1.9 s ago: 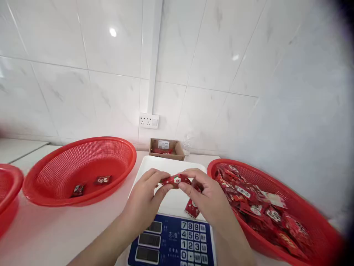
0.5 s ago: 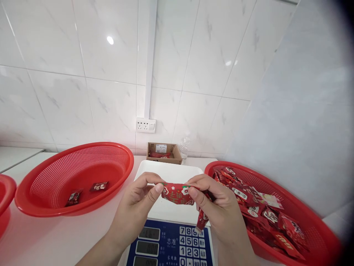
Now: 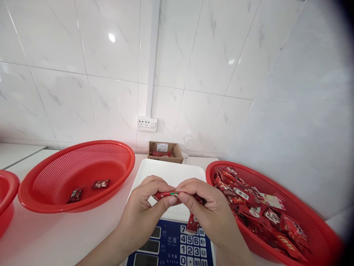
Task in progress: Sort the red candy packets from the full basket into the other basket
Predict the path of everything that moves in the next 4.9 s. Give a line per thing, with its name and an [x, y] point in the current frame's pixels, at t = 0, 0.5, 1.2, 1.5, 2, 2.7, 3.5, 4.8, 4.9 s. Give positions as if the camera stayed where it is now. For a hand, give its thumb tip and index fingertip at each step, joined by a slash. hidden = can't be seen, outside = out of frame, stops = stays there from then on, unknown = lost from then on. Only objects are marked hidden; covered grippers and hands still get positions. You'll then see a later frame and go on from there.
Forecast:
red candy packet with flower print: [168, 196] [174, 195] [175, 190] [174, 190] [168, 199] [166, 197] [165, 190] [119, 162] [114, 165]
dark red candy packet with white lettering: [194, 220] [196, 216] [195, 208] [193, 208] [191, 216] [190, 216] [190, 213] [202, 200] [201, 196]
left hand: [176, 195]/[177, 196] [173, 190]/[171, 189] [168, 182]/[170, 181] [167, 180]/[169, 182] [180, 198]/[180, 199] [180, 198]/[173, 195] [176, 190]/[174, 189] [125, 162]/[122, 158] [118, 163]/[114, 156]
right hand: [179, 192]/[176, 200] [185, 186]/[184, 193] [188, 180]/[186, 185] [188, 179]/[187, 186] [179, 192]/[177, 199] [176, 187]/[178, 195] [174, 187]/[174, 193] [197, 174]/[194, 181] [196, 173]/[193, 178]

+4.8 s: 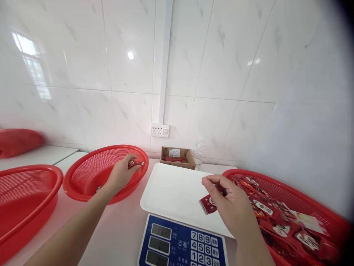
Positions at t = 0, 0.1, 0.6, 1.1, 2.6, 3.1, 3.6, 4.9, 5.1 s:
red candy packet with flower print: [136, 163] [131, 164] [104, 169] stops
dark red candy packet with white lettering: [210, 202] [209, 199] [183, 199] hidden hidden hidden hidden [118, 174] [118, 174]
red candy packet with round white label: hidden hidden hidden hidden hidden hidden hidden [249, 187] [193, 183]
left hand: [140, 164]/[138, 160] [134, 164]/[131, 158] [188, 199]/[187, 209] [135, 184]/[132, 176] unknown
right hand: [205, 177]/[203, 184] [204, 177]/[202, 182] [188, 179]/[183, 175] [198, 179]/[197, 168] [279, 215]/[275, 210] [291, 206]/[286, 197] [250, 214]/[254, 192] [249, 173]/[241, 174] [197, 170]/[193, 168]

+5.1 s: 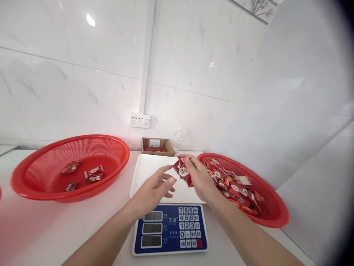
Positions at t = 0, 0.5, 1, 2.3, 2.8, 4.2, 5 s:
red candy packet with round white label: [182, 169] [165, 178] [146, 162] [153, 163] [161, 174] [165, 173] [165, 173]
dark red candy packet with rectangular label: hidden [166, 165] [176, 171] [174, 173] [172, 170] [181, 173] [181, 173]
small orange-red candy packet: hidden hidden hidden [181, 188] [176, 180] stops
left hand: [176, 176]/[175, 167] [165, 169]/[163, 175] [145, 158]/[148, 156] [159, 162]/[155, 157] [165, 175]/[163, 168] stops
right hand: [186, 157]/[180, 156] [166, 164]/[165, 159] [184, 174]/[173, 162] [175, 175]/[173, 165] [168, 165]/[164, 161] [189, 171]/[184, 168] [228, 181]/[229, 174]

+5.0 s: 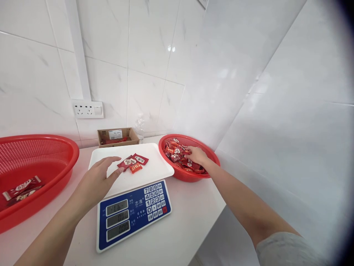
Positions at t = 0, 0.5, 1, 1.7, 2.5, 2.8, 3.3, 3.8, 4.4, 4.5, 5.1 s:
red candy packet with round white label: hidden hidden [188, 153] [159, 152] [135, 163] [143, 163] stops
dark red candy packet: hidden hidden hidden hidden hidden hidden hidden hidden [150, 146] [140, 147] [132, 168]
right hand: [184, 156]/[185, 149] [173, 157]/[169, 148] [188, 152]/[186, 150] [161, 152]/[158, 146] [124, 173]/[120, 161] [156, 151]/[153, 144] [178, 157]/[176, 154] [182, 151]/[180, 144] [151, 147]/[146, 142] [140, 150]/[134, 144] [130, 174]/[128, 161]

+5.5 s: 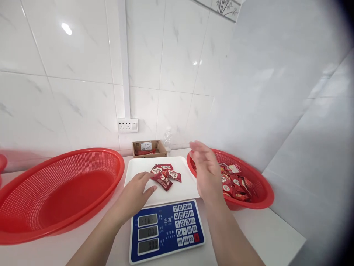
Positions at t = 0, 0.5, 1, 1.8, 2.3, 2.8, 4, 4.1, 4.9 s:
red candy packet with round white label: [157, 171] [161, 169] [165, 168] hidden hidden hidden hidden hidden hidden
dark red candy packet: [164, 182] [165, 180] [159, 176] hidden hidden hidden hidden hidden hidden
left hand: [155, 184]/[156, 176] [172, 184]/[161, 163] [159, 174]/[158, 162] [122, 176]/[117, 173] [131, 170]/[125, 163] [181, 176]/[176, 170] [102, 172]/[98, 168] [107, 179]/[103, 182] [142, 168]/[138, 155]
right hand: [193, 153]/[190, 144] [220, 153]/[218, 145] [245, 151]/[240, 142] [241, 151]/[236, 145] [237, 151]/[232, 146] [234, 150]/[230, 146] [231, 153]/[226, 149] [228, 154]/[223, 150] [212, 180]/[205, 172]

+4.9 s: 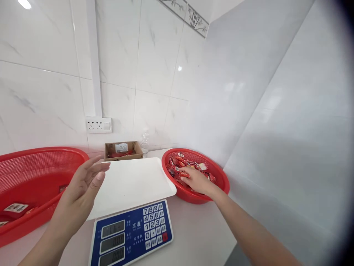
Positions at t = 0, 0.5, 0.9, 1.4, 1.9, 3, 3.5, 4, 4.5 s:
small orange-red candy packet: hidden hidden hidden hidden hidden [134, 168] [112, 178] stops
dark red candy packet with white emblem: hidden hidden hidden hidden hidden [137, 177] [131, 181] [125, 185] [125, 185]
small red candy packet: hidden hidden hidden hidden hidden hidden [134, 168] [129, 166] [135, 182]
left hand: [104, 172]/[102, 158] [91, 172]/[98, 162] [94, 176]/[101, 165] [98, 174]/[104, 165] [101, 177]/[107, 167] [108, 180]/[115, 172] [101, 176]/[107, 167] [98, 176]/[106, 168] [97, 175]/[105, 167]
right hand: [182, 179]/[176, 171] [186, 179]/[183, 175] [194, 164]/[194, 167] [190, 167]/[191, 169] [176, 172]/[176, 165] [145, 172]/[144, 171] [143, 169]/[138, 165] [138, 166]/[133, 165] [137, 162]/[134, 160]

